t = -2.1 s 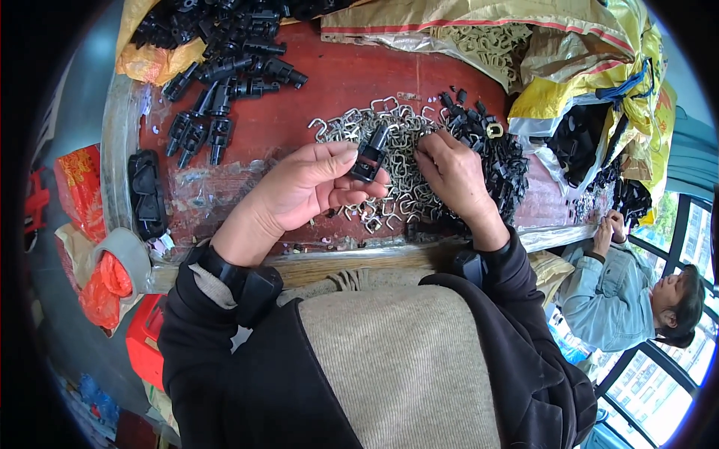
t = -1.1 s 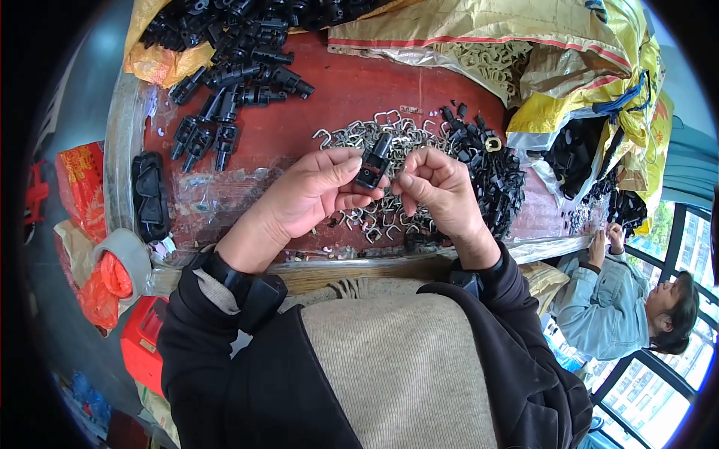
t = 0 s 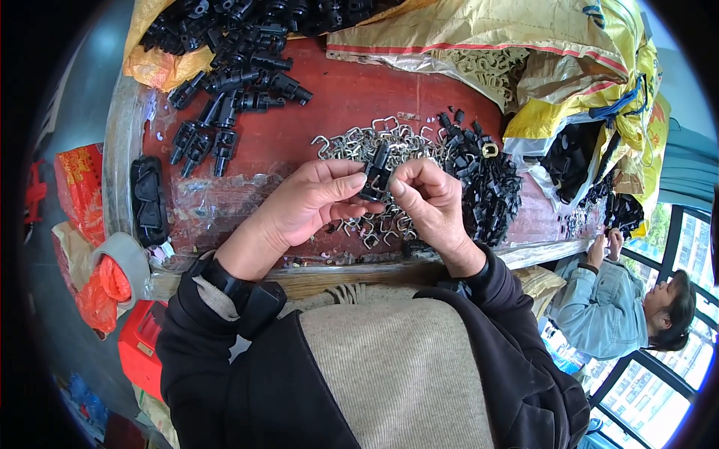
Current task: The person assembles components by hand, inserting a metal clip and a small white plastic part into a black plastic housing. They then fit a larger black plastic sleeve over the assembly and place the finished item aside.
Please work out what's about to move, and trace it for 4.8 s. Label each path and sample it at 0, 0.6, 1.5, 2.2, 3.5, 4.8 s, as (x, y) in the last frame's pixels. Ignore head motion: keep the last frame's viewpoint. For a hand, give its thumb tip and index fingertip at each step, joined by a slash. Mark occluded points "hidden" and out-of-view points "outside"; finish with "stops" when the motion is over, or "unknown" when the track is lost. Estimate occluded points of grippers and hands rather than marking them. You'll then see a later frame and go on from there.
black plastic housing: (376, 175) (376, 175) (378, 181) (374, 180) (369, 159) (374, 185)
small white plastic part: (489, 150) (489, 150) (489, 150) hidden (386, 172) (378, 188)
left hand: (358, 175)/(376, 172) (357, 176)/(373, 176) (364, 179)/(375, 186) (361, 183)/(372, 185) (350, 164)/(370, 157) (360, 177)/(374, 190)
right hand: (392, 184)/(395, 186) (388, 184)/(395, 187) (386, 202)/(391, 194) (485, 156)/(490, 147) (395, 172)/(393, 168) (388, 182)/(391, 179)

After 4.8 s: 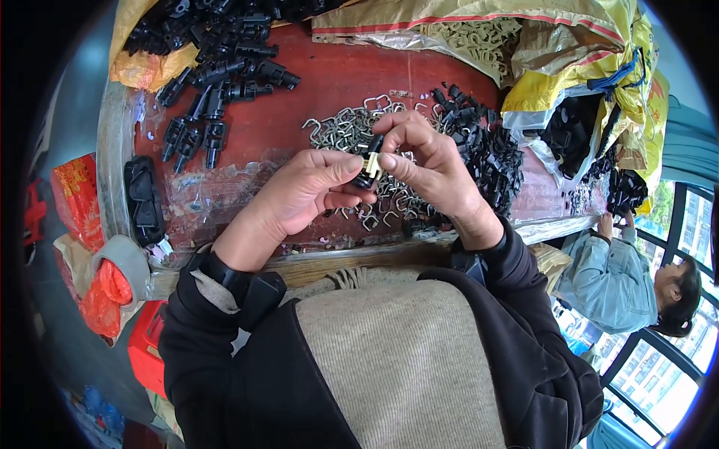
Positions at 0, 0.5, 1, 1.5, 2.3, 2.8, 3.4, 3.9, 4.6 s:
black plastic housing: (370, 164) (372, 161) (358, 153) (353, 154) (348, 147) (352, 144) (343, 146) (325, 147) (320, 131)
small white plastic part: (373, 165) (374, 161) (364, 155) (362, 159) (359, 155) (360, 154) (354, 148) (341, 134) (338, 143)
left hand: (354, 157)/(370, 169) (358, 161)/(373, 169) (345, 154)/(365, 157) (337, 158)/(358, 159) (333, 148)/(355, 149) (337, 145)/(357, 146) (326, 145)/(350, 148) (302, 146)/(338, 148) (300, 133)/(334, 130)
right hand: (383, 160)/(387, 157) (389, 160)/(395, 150) (505, 121)/(495, 107) (484, 117)/(485, 104) (513, 159)/(515, 151) (507, 140)/(509, 134) (497, 140)/(503, 124) (480, 148)/(488, 127) (523, 178)/(531, 164)

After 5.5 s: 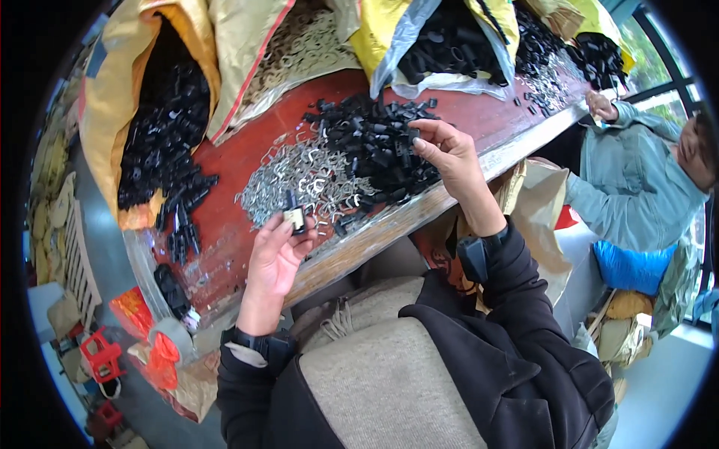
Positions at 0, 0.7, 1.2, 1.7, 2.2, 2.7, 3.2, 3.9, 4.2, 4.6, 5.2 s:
black plastic housing: (294, 213) (328, 211) (333, 215) (340, 234) (316, 226) (308, 225) (312, 228) (312, 218) (313, 219) (314, 226) (299, 251)
small white plastic part: (293, 219) (330, 220) (332, 222) (321, 228) (312, 232) (304, 231) (307, 235) (310, 226) (312, 228) (307, 230) (289, 254)
small black plastic piece: (412, 137) (362, 203) (343, 219) hidden hidden hidden hidden hidden hidden hidden hidden
large black plastic sleeve: hidden hidden hidden hidden hidden hidden hidden (438, 81) (422, 90) (346, 199) (343, 217)
left hand: (285, 222)/(298, 208) (317, 223)/(328, 212) (326, 227)/(335, 213) (330, 233)/(342, 231) (303, 227)/(319, 227) (295, 226)/(309, 222) (300, 231)/(306, 222) (301, 225)/(307, 213) (301, 227)/(307, 215) (298, 231)/(307, 214) (285, 255)/(295, 238)
right hand: (416, 142)/(412, 129) (373, 201)/(364, 189) (349, 225)/(343, 211) (338, 244)/(339, 223) (429, 95)/(435, 85) (443, 65)/(463, 58) (436, 74)/(458, 65) (452, 85)/(458, 78) (435, 100)/(439, 86) (371, 210)/(360, 180) (366, 229)/(351, 199)

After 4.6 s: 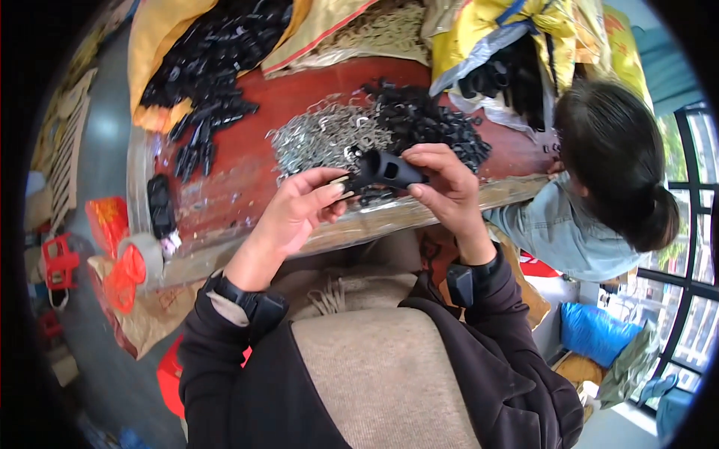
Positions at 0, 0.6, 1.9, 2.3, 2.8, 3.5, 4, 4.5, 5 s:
black plastic housing: (349, 185) (329, 203) (346, 213) (350, 217) (357, 213) hidden hidden hidden hidden
small white plastic part: (342, 186) (316, 202) hidden hidden hidden hidden hidden hidden hidden
large black plastic sleeve: (392, 171) (383, 186) (365, 240) (366, 239) (378, 239) (378, 237) (505, 257) hidden hidden
left hand: (334, 183)/(345, 172) (314, 201)/(326, 190) (345, 203)/(353, 199) (358, 217)/(363, 199) (367, 238)/(370, 199) (364, 228)/(366, 194) (308, 195)/(314, 173) (228, 162)/(224, 140) (267, 168)/(268, 148)
right hand: (412, 188)/(412, 158) (401, 204)/(399, 171) (370, 275)/(360, 191) (363, 272)/(345, 197) (391, 254)/(361, 192) (388, 247)/(368, 205) (525, 253)/(500, 239) (480, 207)/(484, 199) (431, 155)/(448, 147)

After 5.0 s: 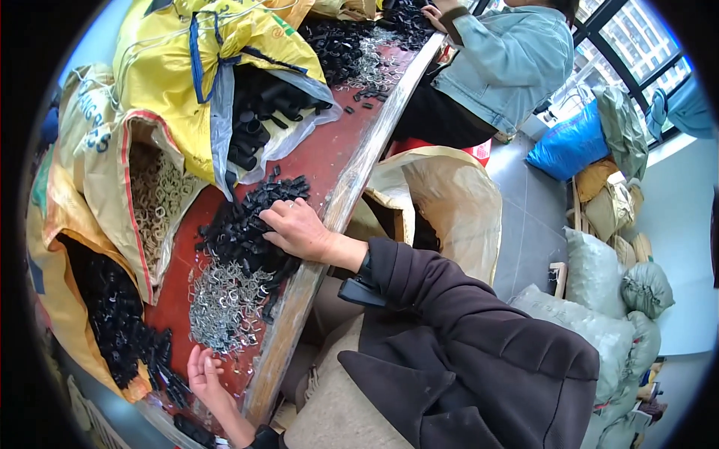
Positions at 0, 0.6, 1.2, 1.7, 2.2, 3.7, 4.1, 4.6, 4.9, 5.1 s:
black plastic housing: hidden (239, 279) (223, 320) (209, 316) (191, 318) (216, 317) stops
left hand: (207, 357)/(196, 345) (230, 328)/(221, 311) (223, 329)/(224, 309) (212, 317)/(212, 310) (196, 315)/(196, 309) (227, 314)/(223, 308) stops
right hand: (270, 239)/(271, 222) (254, 280)/(247, 269) (248, 300)/(242, 291) (255, 284)/(250, 282) (246, 291)/(242, 289) (223, 302)/(226, 302) (223, 296)/(224, 298) (223, 301)/(224, 303) (225, 306)/(230, 307) (225, 307)/(230, 308)

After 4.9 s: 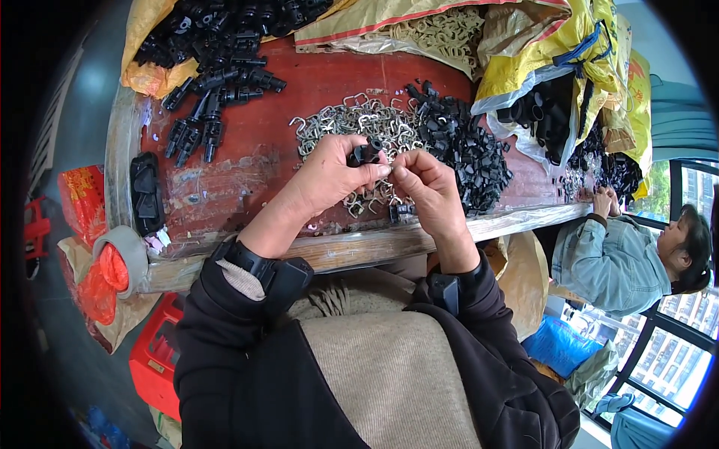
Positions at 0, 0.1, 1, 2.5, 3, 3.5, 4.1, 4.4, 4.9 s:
black plastic housing: (364, 153) (362, 151) (362, 150) (386, 157) (396, 142) (388, 142) (389, 164) (392, 160) (392, 151)
U-shaped metal clip: (391, 167) (390, 165) (388, 167) (389, 169) (406, 156) (402, 166) hidden hidden hidden
left hand: (387, 168)/(384, 165) (386, 166)/(383, 164) (386, 165)/(381, 165) (374, 150)/(391, 152) (389, 155)/(388, 123) (377, 140)/(384, 127) (383, 159)/(384, 146) (383, 163)/(386, 151) (377, 153)/(386, 141)
right hand: (399, 168)/(395, 171) (397, 168)/(393, 172) (386, 174)/(391, 172) (398, 171)/(398, 166) (410, 164)/(413, 159) (408, 170)/(411, 166) (397, 179)/(399, 172) (395, 175)/(396, 169) (402, 178)/(403, 169)

